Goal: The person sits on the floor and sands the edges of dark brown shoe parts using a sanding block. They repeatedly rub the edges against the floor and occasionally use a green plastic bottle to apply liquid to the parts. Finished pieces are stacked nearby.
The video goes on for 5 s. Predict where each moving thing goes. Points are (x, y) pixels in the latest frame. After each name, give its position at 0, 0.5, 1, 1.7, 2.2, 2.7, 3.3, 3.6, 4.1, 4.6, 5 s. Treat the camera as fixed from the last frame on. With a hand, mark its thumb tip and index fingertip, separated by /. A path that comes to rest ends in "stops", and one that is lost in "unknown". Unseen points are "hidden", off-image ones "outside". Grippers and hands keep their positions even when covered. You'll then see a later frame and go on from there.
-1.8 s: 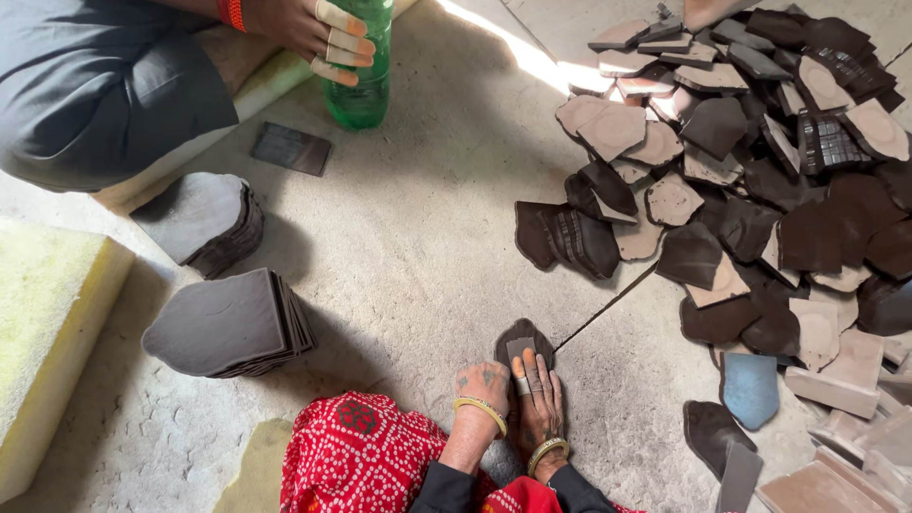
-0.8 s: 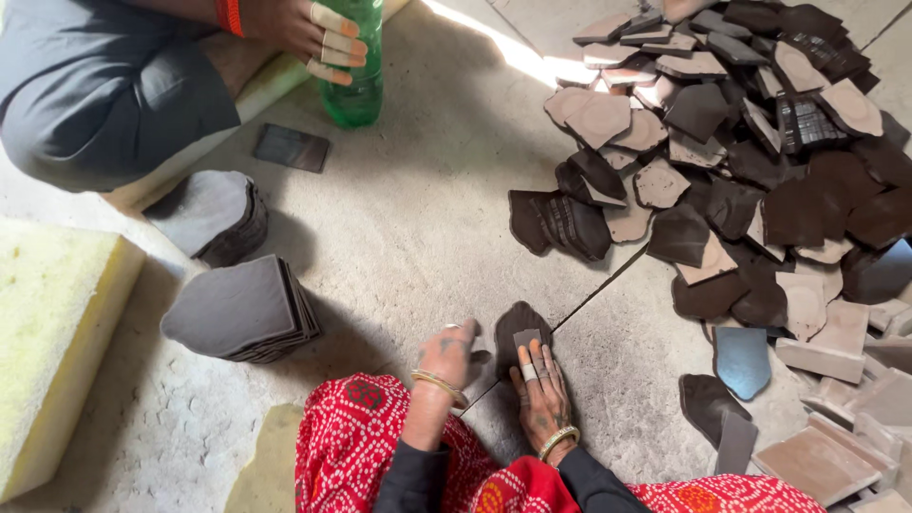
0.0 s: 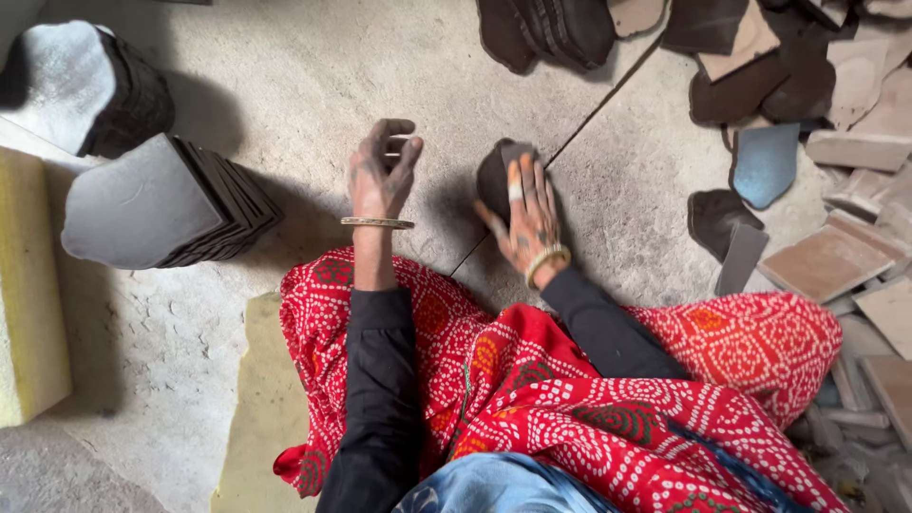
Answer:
grey rectangular sanding block: (520, 165) (499, 161) (488, 183) (529, 204) (510, 148) (511, 148) (492, 213) (485, 204) (526, 166) (478, 175) (505, 140)
left hand: (421, 141)/(411, 131) (422, 134)/(412, 124) (419, 133)/(409, 123) (406, 138)/(396, 124) (403, 137)/(393, 124) (395, 131)/(387, 119) (365, 127)/(360, 115) (313, 138)/(314, 131) (307, 141)/(307, 136) (306, 140)/(310, 134) (315, 137)/(318, 130)
right hand: (484, 214)/(520, 165) (473, 226)/(498, 160) (476, 231)/(487, 165) (484, 231)/(529, 184) (478, 206)/(510, 153) (470, 200)/(506, 148) (491, 272)/(488, 205) (465, 251)/(481, 182) (485, 212)/(524, 162) (452, 220)/(478, 161) (471, 197)/(503, 140)

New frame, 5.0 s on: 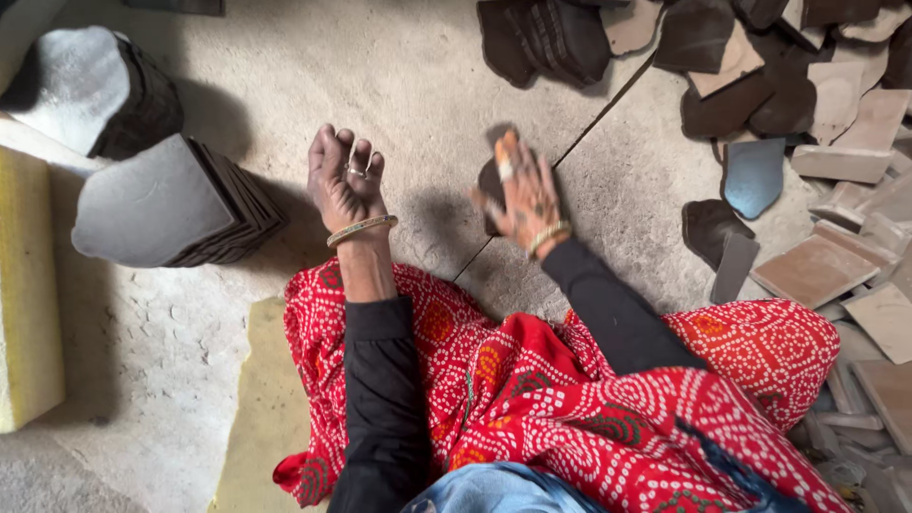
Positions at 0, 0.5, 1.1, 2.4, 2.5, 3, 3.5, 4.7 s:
grey rectangular sanding block: (506, 147) (490, 183) (479, 188) (489, 164) (488, 176) (484, 182) (528, 194) (522, 153)
right hand: (473, 202)/(504, 147) (475, 252)/(493, 185) (464, 245)/(476, 183) (470, 235)/(487, 170) (481, 251)/(487, 185) (465, 231)/(483, 167) (479, 229)/(529, 182) (467, 196)/(519, 147)

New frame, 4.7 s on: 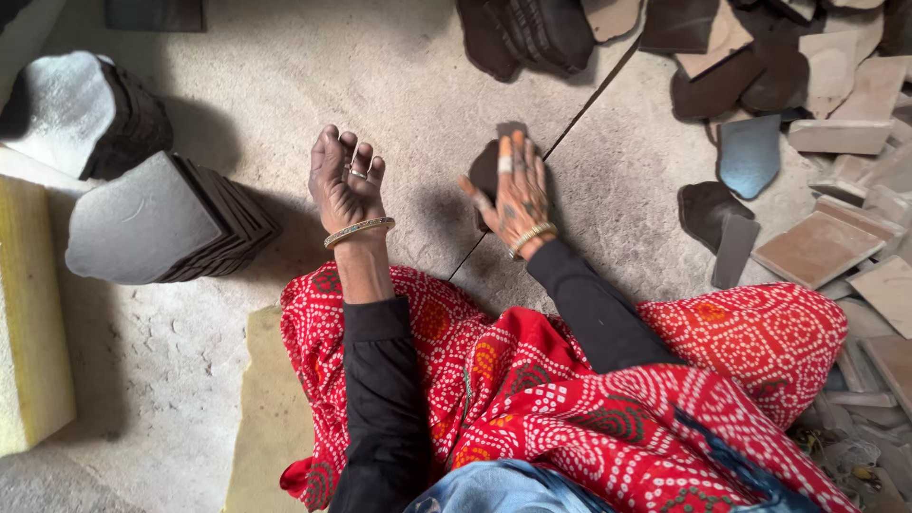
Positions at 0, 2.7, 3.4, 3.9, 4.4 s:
grey rectangular sanding block: (513, 145) (551, 235) stops
right hand: (462, 192)/(511, 139) (470, 311)/(465, 287) (552, 307)/(540, 283) (712, 257)/(708, 236) (801, 141)/(796, 121)

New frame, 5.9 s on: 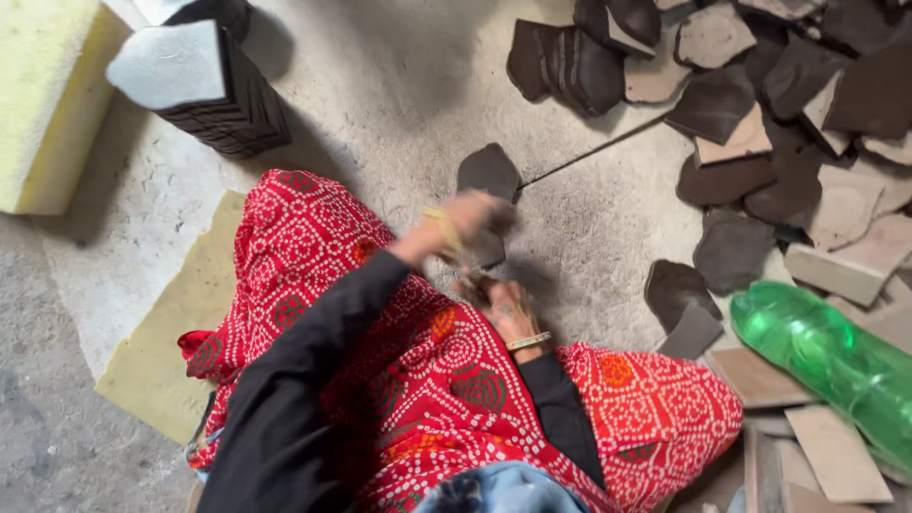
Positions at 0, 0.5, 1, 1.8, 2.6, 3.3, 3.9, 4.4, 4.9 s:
dark brown shield-shaped piece: (489, 178) (486, 197) (496, 188) (485, 175) (483, 191) (500, 190) (499, 183) (495, 178) (494, 177)
grey rectangular sanding block: (487, 248) (477, 232) (476, 204) (497, 200) (487, 231) (472, 191) (471, 182) stops
left hand: (492, 237)/(517, 223) (473, 194)/(521, 166) (460, 200)/(507, 156) (478, 195)/(470, 151) (446, 209)/(442, 177) (453, 211)/(457, 195) (461, 197)/(459, 184) (460, 189)/(456, 175) (452, 188)/(455, 178)
right hand: (471, 288)/(471, 270) (477, 257)/(500, 224) (477, 247)/(506, 217) (502, 239)/(517, 222) (498, 251)/(503, 240) (463, 239)/(481, 198) (460, 224)/(486, 191) (460, 229)/(477, 190) (469, 229)/(478, 187)

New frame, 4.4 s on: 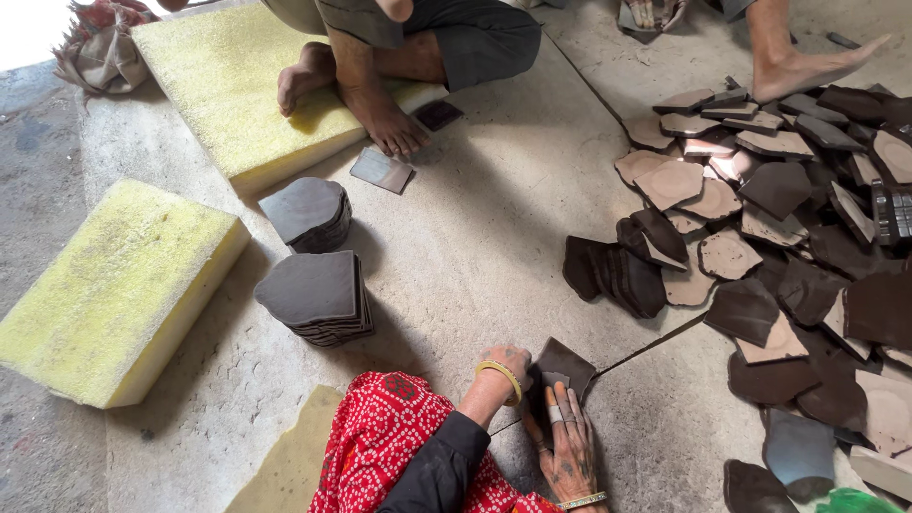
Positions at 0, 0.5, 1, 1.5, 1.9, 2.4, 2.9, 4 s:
grey rectangular sanding block: (557, 392) (556, 391) (555, 391) (554, 401) (542, 375) (544, 366) (578, 375) (566, 379)
left hand: (528, 381)/(521, 365) (520, 381)/(520, 369) (519, 381)/(518, 372) (519, 382)/(516, 364) (509, 376)/(503, 367) (504, 381)/(503, 370) (518, 396)/(505, 376) (523, 389)/(511, 365)
right hand: (538, 429)/(554, 390) (545, 429)/(555, 387) (546, 435)/(552, 388) (539, 434)/(549, 388) (535, 407)/(538, 365) (531, 391)/(542, 354) (541, 387)/(570, 362) (546, 392)/(568, 360)

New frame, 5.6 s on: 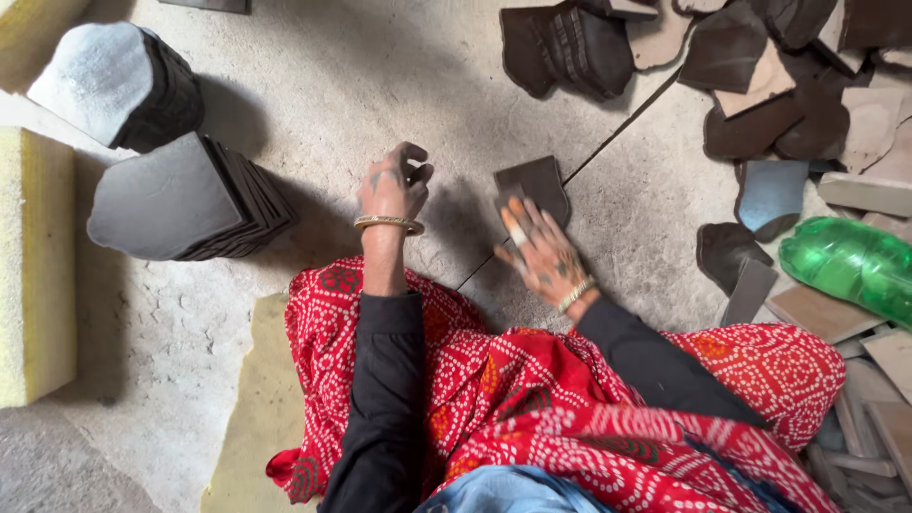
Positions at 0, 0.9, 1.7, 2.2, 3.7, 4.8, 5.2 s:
grey rectangular sanding block: (514, 209) (525, 215) (526, 206) (526, 204) (522, 205) (513, 189) (513, 187)
left hand: (432, 162)/(423, 150) (446, 137)/(433, 113) (486, 140)/(474, 111) (491, 173)/(483, 143) (487, 181)/(489, 149) (444, 171)/(447, 132) (401, 126)/(401, 107)
right hand: (500, 243)/(505, 199) (515, 250)/(514, 206) (517, 240)/(520, 201) (516, 238)/(519, 200) (514, 239)/(518, 201) (500, 229)/(505, 188) (502, 215)/(508, 176)

